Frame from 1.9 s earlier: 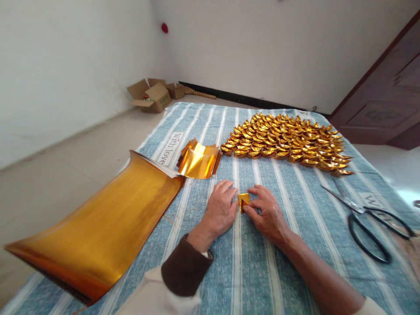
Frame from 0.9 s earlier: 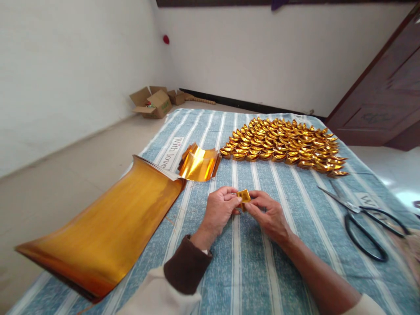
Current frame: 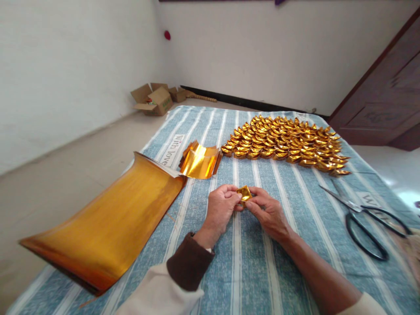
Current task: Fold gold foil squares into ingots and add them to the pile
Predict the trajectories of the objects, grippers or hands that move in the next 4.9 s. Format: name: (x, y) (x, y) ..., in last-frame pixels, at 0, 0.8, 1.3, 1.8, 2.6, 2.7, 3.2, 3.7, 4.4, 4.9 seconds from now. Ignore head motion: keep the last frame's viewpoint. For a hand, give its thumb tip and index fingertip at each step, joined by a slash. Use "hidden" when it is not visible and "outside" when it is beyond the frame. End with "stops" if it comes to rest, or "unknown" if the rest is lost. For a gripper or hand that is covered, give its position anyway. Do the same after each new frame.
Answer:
right hand: (246, 203)/(241, 207) (249, 198)/(251, 207) (249, 196)/(254, 206) (248, 200)/(248, 205) (248, 196)/(254, 188) (249, 195)/(252, 193) (246, 195)/(247, 206) (246, 194)/(248, 205) (248, 191)/(245, 202) (250, 197)/(252, 198)

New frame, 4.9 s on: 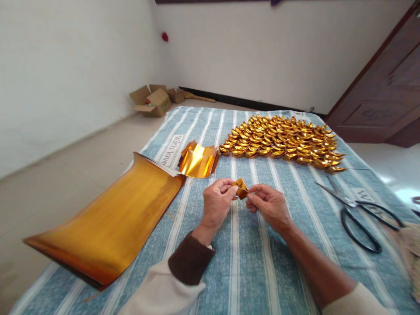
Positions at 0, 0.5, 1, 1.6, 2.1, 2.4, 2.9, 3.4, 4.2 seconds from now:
right hand: (247, 194)/(249, 195) (249, 203)/(252, 209) (249, 201)/(254, 208) (247, 196)/(251, 205) (247, 194)/(248, 203) (244, 196)/(244, 205) (241, 200)/(241, 205) (240, 200)/(244, 207) (242, 200)/(243, 208)

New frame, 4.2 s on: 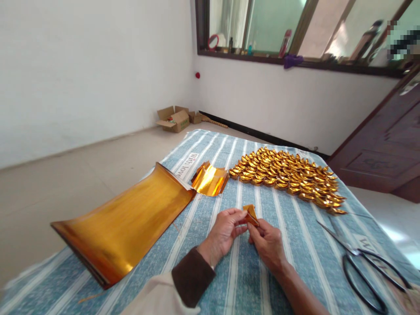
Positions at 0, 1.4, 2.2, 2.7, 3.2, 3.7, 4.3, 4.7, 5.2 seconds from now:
small folded gold foil piece: (251, 214) (252, 218) (255, 222) (256, 224) (257, 220) (255, 220) (255, 221) (247, 211) (248, 212)
left hand: (249, 212)/(247, 215) (250, 217)/(252, 216) (254, 222)/(259, 219) (254, 223)/(257, 226) (255, 221)/(261, 217) (255, 224)/(260, 218) (257, 227)/(263, 225) (249, 213)/(250, 211) (251, 216)/(250, 216)
right hand: (248, 223)/(247, 232) (259, 216)/(251, 226) (256, 219)/(253, 227) (256, 221)/(257, 228) (257, 217)/(255, 227) (258, 218)/(252, 230) (258, 218)/(251, 230) (254, 225)/(255, 211) (253, 226)/(249, 214)

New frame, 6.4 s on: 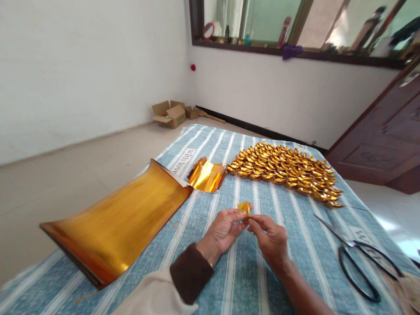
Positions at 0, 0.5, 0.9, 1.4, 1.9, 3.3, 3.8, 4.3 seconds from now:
left hand: (249, 214)/(247, 215) (249, 215)/(250, 213) (250, 215)/(248, 214) (251, 215)/(252, 213) (242, 204)/(244, 205) (249, 213)/(249, 212) (249, 214)/(248, 212) (250, 215)/(246, 215)
right hand: (251, 221)/(246, 218) (249, 222)/(244, 213) (248, 222)/(245, 208) (249, 221)/(246, 216) (252, 220)/(248, 213) (255, 220)/(251, 210) (255, 220)/(249, 213) (256, 218)/(250, 215)

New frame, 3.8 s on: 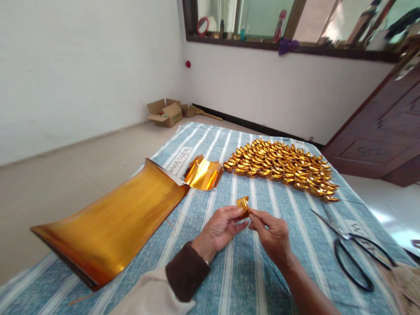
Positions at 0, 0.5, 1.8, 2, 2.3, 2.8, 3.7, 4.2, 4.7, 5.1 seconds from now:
left hand: (245, 211)/(245, 210) (246, 212)/(242, 212) (247, 212)/(244, 214) (248, 213)/(244, 215) (248, 211)/(248, 213) (240, 203)/(245, 204) (245, 212)/(243, 208) stops

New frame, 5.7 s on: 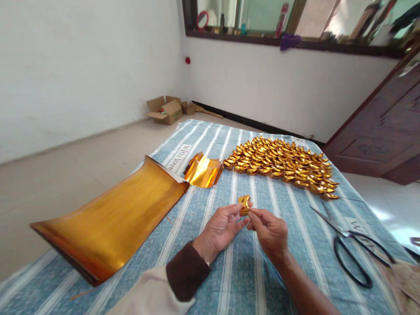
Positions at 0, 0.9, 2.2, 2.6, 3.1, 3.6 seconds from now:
small folded gold foil piece: (245, 205) (243, 206) (241, 203) (240, 198) (243, 196) (244, 199)
right hand: (250, 213)/(245, 211) (248, 214)/(244, 212) (250, 212)/(247, 207) (252, 205)/(251, 201) (253, 197)/(249, 202) (251, 198)/(249, 205)

